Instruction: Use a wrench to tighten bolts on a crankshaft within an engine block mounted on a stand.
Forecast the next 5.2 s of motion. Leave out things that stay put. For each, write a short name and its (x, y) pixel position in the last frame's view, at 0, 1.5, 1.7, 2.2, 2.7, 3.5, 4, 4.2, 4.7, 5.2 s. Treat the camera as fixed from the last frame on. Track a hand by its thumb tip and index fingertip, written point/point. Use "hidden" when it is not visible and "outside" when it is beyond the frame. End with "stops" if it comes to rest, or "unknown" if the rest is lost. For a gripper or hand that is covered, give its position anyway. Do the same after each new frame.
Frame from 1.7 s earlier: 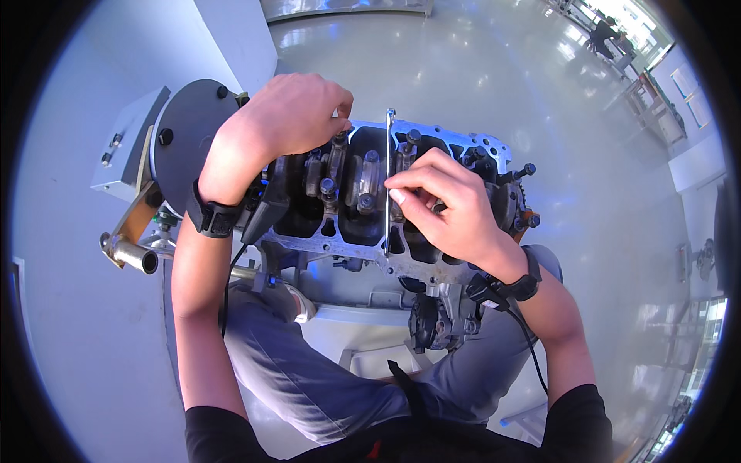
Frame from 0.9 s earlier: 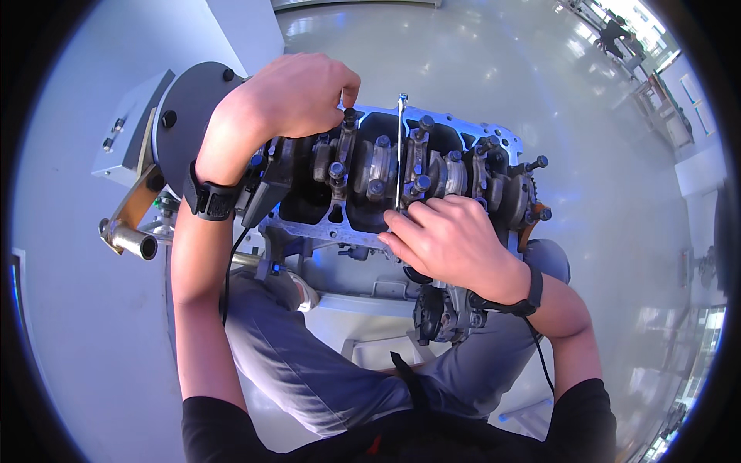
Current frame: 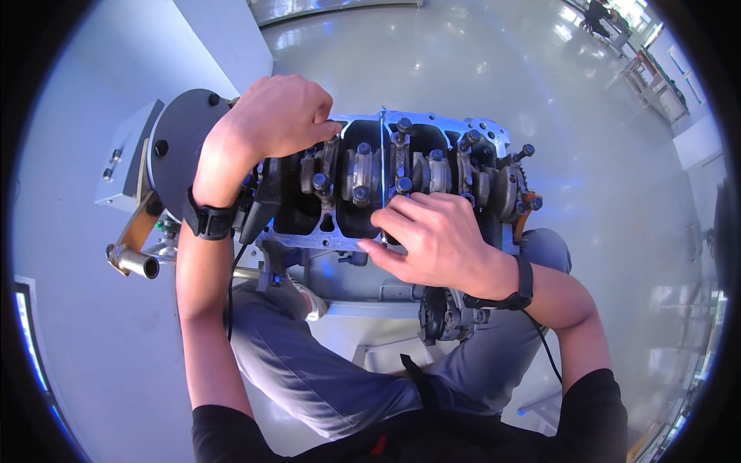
silver combination wrench: (383, 181) (382, 186) (384, 186) (383, 185) (382, 189) (382, 189) (381, 190) (381, 190) (374, 203) (375, 202)
left hand: (329, 128)/(315, 115) (341, 116)/(319, 111) (328, 118)/(313, 106) (333, 112)/(315, 105) (334, 126)/(318, 115) (325, 108)/(310, 94) (329, 109)/(317, 96) (337, 117)/(323, 106) (333, 104)/(310, 97) (324, 89)/(300, 90)
right hand: (374, 238)/(391, 229) (370, 255)/(368, 234) (371, 255)/(367, 235) (373, 255)/(366, 235) (370, 262)/(364, 240) unknown

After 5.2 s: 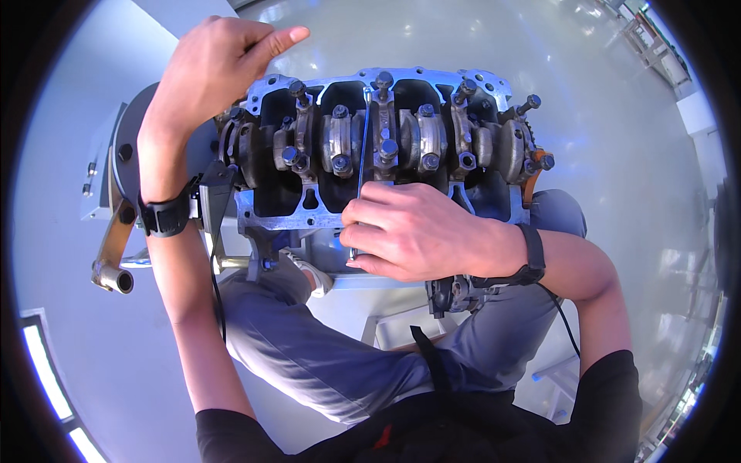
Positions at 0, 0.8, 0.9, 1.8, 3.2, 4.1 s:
left hand: (289, 54)/(264, 60) (293, 62)/(270, 63) (285, 67)/(269, 66) (305, 65)/(287, 65) (293, 61)/(265, 70) outside/(210, 4)

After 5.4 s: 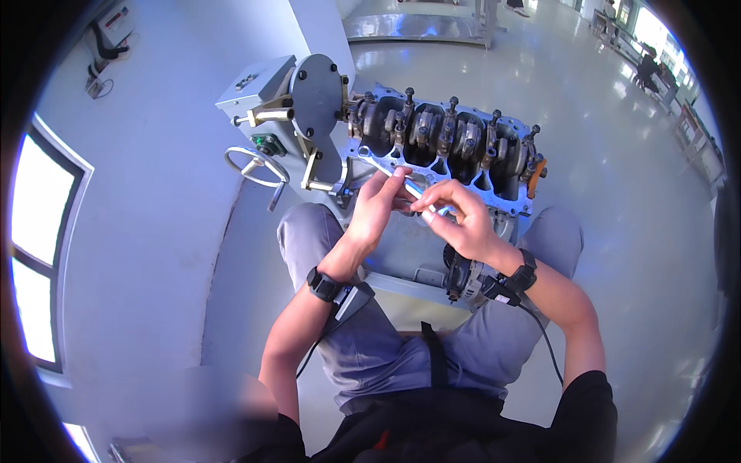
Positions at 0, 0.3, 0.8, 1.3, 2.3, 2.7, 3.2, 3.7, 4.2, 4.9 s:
silver combination wrench: (402, 179) (441, 145) (444, 77) (418, 87) (381, 78) (380, 69) (407, 86) (430, 108) (415, 98) (418, 99)
left hand: (399, 165)/(413, 167) (451, 146)/(450, 153) (474, 215)/(477, 203) (482, 291)/(492, 280) (464, 293)/(471, 293) (465, 282)/(475, 281) (478, 320)/(488, 314) (473, 320)/(485, 309) (472, 318)/(475, 315) (484, 307)/(488, 304)
right hand: (429, 214)/(429, 201) (455, 164)/(450, 148) (435, 77)/(448, 84) (398, 91)/(431, 87) (381, 94)/(388, 81) (366, 83)/(383, 76) (390, 86)/(412, 92) (408, 106)/(430, 111) (394, 99)/(418, 106) (395, 99)/(420, 103)

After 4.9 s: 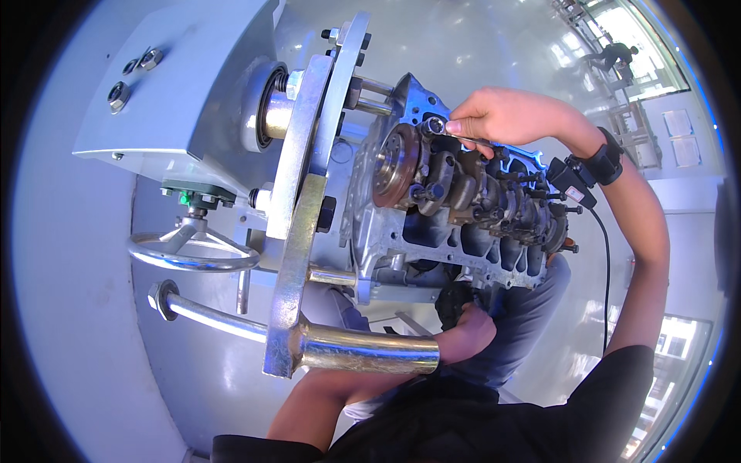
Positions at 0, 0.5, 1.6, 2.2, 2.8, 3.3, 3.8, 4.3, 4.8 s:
silver combination wrench: (484, 141) (473, 111) (490, 130) (481, 134) (452, 82) (477, 107) (480, 130) (469, 102) (437, 70)
left hand: (476, 334)/(476, 328) (474, 332)/(473, 325) (476, 327)/(476, 321) (476, 326)/(474, 322) (477, 323)/(477, 314) stops
right hand: (446, 125)/(479, 142) (431, 110)/(458, 117) (459, 116)/(469, 133) (445, 123)/(466, 139) (437, 112)/(446, 106) (445, 103)/(465, 115) (449, 121)/(468, 136) (443, 113)/(456, 116) (419, 96)/(426, 95)

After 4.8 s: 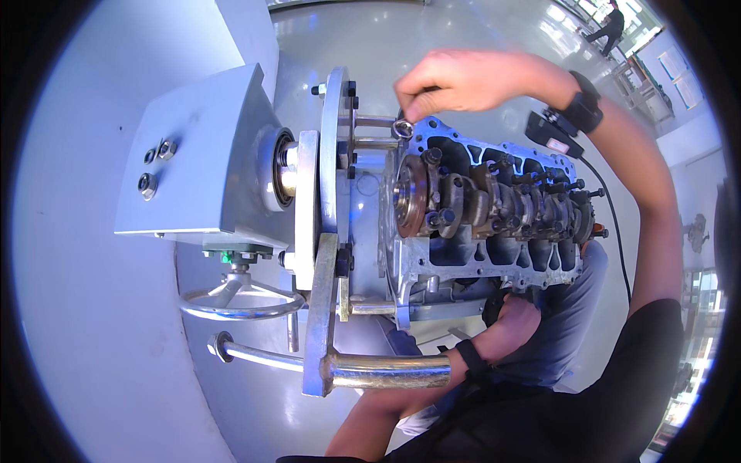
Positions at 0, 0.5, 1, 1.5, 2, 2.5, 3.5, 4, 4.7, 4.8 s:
silver combination wrench: (427, 94) (484, 146) (425, 96) (458, 106) (461, 124) (468, 128) (458, 137) (462, 99) (471, 144) (466, 137)
dark hex-head bearing cap bolt: (433, 156) (438, 150) (436, 149) (412, 147) (411, 137) (415, 137) (402, 144) (403, 153) (418, 152) (416, 154)
left hand: (521, 324)/(524, 317) (522, 324)/(521, 318) (517, 325)/(516, 318) (508, 324)/(506, 313) (548, 328)/(548, 325) (547, 314)/(545, 305) (593, 332)/(586, 327) (601, 328)/(598, 325) (598, 307)/(596, 304) (598, 307)/(595, 303)
right hand: (417, 124)/(425, 120) (451, 146)/(457, 150) (427, 133)/(423, 118) (428, 113)/(414, 108) (435, 133)/(422, 133) (439, 135)/(435, 142) (429, 140)/(435, 149) (430, 118)/(432, 117) (440, 141)/(423, 139) (436, 141)/(425, 143)

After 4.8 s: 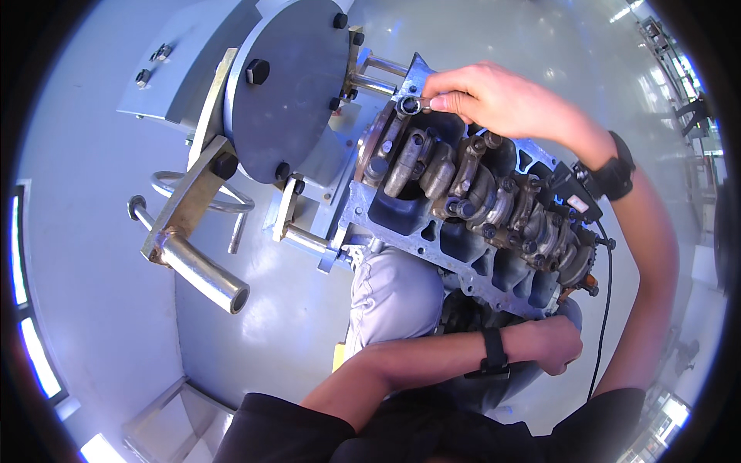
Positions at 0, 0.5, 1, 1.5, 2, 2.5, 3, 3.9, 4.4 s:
silver combination wrench: (469, 106) (467, 68) (484, 112) (440, 56) (453, 56) (484, 119) (426, 46) (488, 109) (485, 116)
left hand: (554, 363)/(554, 357) (557, 355)/(555, 349) (559, 351)/(556, 346) (559, 351)/(557, 347) (560, 347)/(558, 344) (563, 343)/(562, 339) (559, 341)/(560, 337) (564, 340)/(565, 336) (567, 337)/(565, 335)
right hand: (430, 99)/(423, 99) (426, 75)/(443, 82) (426, 96)/(462, 116) (422, 74)/(447, 71) (426, 59)/(438, 66) (447, 103)/(464, 121) (409, 67)/(436, 56) (461, 101)/(472, 117) (459, 102)/(476, 122)

